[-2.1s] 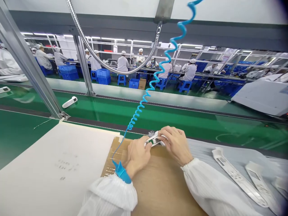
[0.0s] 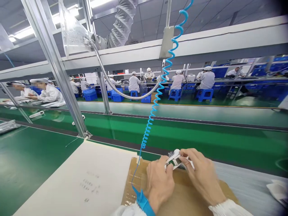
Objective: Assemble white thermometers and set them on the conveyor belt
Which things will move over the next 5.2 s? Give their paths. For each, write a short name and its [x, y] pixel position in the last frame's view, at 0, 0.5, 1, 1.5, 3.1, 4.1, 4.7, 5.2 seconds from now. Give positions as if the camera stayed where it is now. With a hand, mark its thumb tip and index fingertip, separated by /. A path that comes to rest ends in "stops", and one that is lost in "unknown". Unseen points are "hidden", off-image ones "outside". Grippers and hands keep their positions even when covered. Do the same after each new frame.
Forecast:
white thermometer body: [173, 160] [172, 158] [172, 159] [172, 156] [176, 157] [176, 156] [168, 153] [157, 151]
left hand: [170, 166]/[173, 164] [170, 164]/[171, 161] [169, 164]/[171, 162] [170, 163]/[172, 161] [172, 166]/[174, 166] [170, 165]/[174, 166] [165, 159]/[166, 158] [156, 158]/[158, 157]
right hand: [181, 156]/[180, 156] [181, 157]/[182, 161] [181, 159]/[181, 164] [178, 156]/[178, 157] unknown

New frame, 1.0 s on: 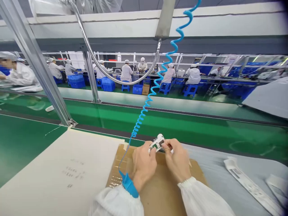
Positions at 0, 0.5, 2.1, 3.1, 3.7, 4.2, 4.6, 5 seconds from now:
white thermometer body: [157, 143] [158, 141] [161, 142] [161, 141] [154, 138] [145, 137] [141, 135] [155, 138]
white thermometer front cover: [250, 184] [250, 184] [250, 184] [250, 184] [250, 184] [250, 184] [250, 184] [235, 174]
left hand: [154, 148]/[155, 146] [155, 147]/[156, 145] [156, 150]/[158, 149] [154, 149]/[158, 150] [151, 144]/[151, 143] [143, 143]/[144, 143] [143, 139]/[140, 139] [164, 148]/[157, 143]
right hand: [165, 144]/[164, 148] [162, 141]/[162, 142] unknown

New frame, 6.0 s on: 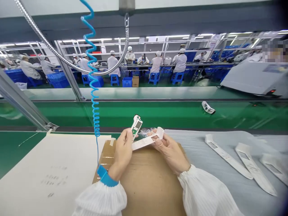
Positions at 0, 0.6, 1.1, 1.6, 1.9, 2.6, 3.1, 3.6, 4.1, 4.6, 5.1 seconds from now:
white thermometer body: [135, 128] [166, 135] [185, 151] [154, 145] [149, 147] [143, 137] [115, 109] [60, 114] stops
white thermometer front cover: [147, 140] [170, 137] [191, 154] [157, 146] [151, 148] [144, 137] [115, 108] [60, 114] stops
white thermometer body: [208, 108] [208, 108] [208, 108] [208, 108] [208, 108] [208, 108] [208, 108] [208, 108] [162, 108] [140, 132] [142, 152]
left hand: [133, 130]/[137, 133] [148, 145]/[147, 137] [166, 163]/[161, 149] [153, 146]/[153, 139] [145, 142]/[150, 141] [136, 137]/[135, 134] [116, 113]/[113, 113] [134, 143]/[135, 137] [132, 142]/[134, 137] [140, 141]/[137, 130] [146, 150]/[148, 148]
right hand: [156, 137]/[152, 131] [156, 139]/[151, 132] [168, 135]/[168, 141] [152, 140]/[145, 137] [155, 139]/[145, 138] [159, 134]/[153, 134] [161, 135]/[162, 133] [165, 134]/[167, 130] [165, 111]/[165, 108] [159, 118]/[155, 116] [161, 139]/[161, 144]

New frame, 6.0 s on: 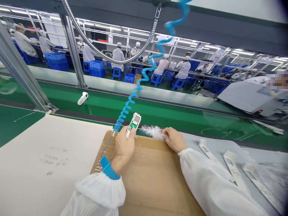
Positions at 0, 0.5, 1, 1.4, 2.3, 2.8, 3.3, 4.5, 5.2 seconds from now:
white thermometer body: [133, 125] [128, 129] [139, 128] [151, 128] [186, 131] [183, 147] [195, 134] [141, 110] [151, 110]
white thermometer front cover: [211, 155] [214, 158] [157, 136] [153, 137] [156, 134] [169, 152] [161, 140] [136, 110] [147, 110]
left hand: [134, 128]/[135, 133] [148, 132]/[142, 132] [149, 133]/[144, 132] [150, 136]/[144, 136] [152, 139]/[152, 133] [164, 160]/[158, 147] [154, 143]/[152, 135] [125, 112]/[126, 111] [130, 111]/[130, 112]
right hand: [164, 133]/[164, 135] [203, 152]/[215, 155] [160, 129]/[161, 124] [161, 136]/[153, 128] [158, 135]/[154, 129] [167, 134]/[166, 142] [157, 137]/[148, 134] [159, 133]/[152, 132] [160, 133]/[153, 132]

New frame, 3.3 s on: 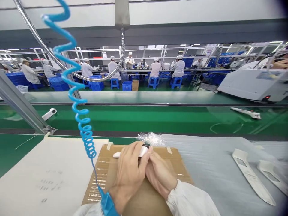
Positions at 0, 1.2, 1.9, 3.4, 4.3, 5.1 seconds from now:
white thermometer body: [140, 151] [118, 123] [126, 121] [42, 113] stops
white thermometer front cover: [140, 152] [119, 123] [127, 121] [42, 113] stops
left hand: [146, 153]/[145, 144] [117, 124]/[118, 122] [122, 122]/[122, 123] [137, 152]/[139, 152] [132, 149]/[136, 150] [131, 148]/[135, 149]
right hand: [147, 147]/[140, 144] [152, 141]/[146, 140] [153, 141]/[147, 141] [146, 152]/[146, 143] [146, 154]/[146, 144] [146, 150]/[145, 144]

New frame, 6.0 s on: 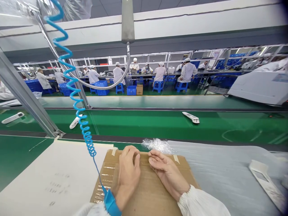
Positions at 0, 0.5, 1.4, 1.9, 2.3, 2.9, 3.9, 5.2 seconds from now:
white thermometer body: [191, 118] [191, 118] [191, 118] [191, 118] [191, 118] [151, 117] [139, 159] [120, 143]
left hand: [137, 154]/[141, 156] [131, 163]/[140, 154] [131, 161]/[140, 155] [132, 158]/[139, 157] [136, 154]/[139, 156] [135, 153]/[139, 156] [141, 155]/[144, 162] [129, 142]/[134, 150]
right hand: [151, 160]/[151, 152] [151, 161]/[151, 152] [151, 161]/[151, 152] [151, 161]/[151, 152] [157, 152]/[156, 146] [154, 120]/[155, 118] [157, 151]/[156, 152] [161, 154]/[160, 142]

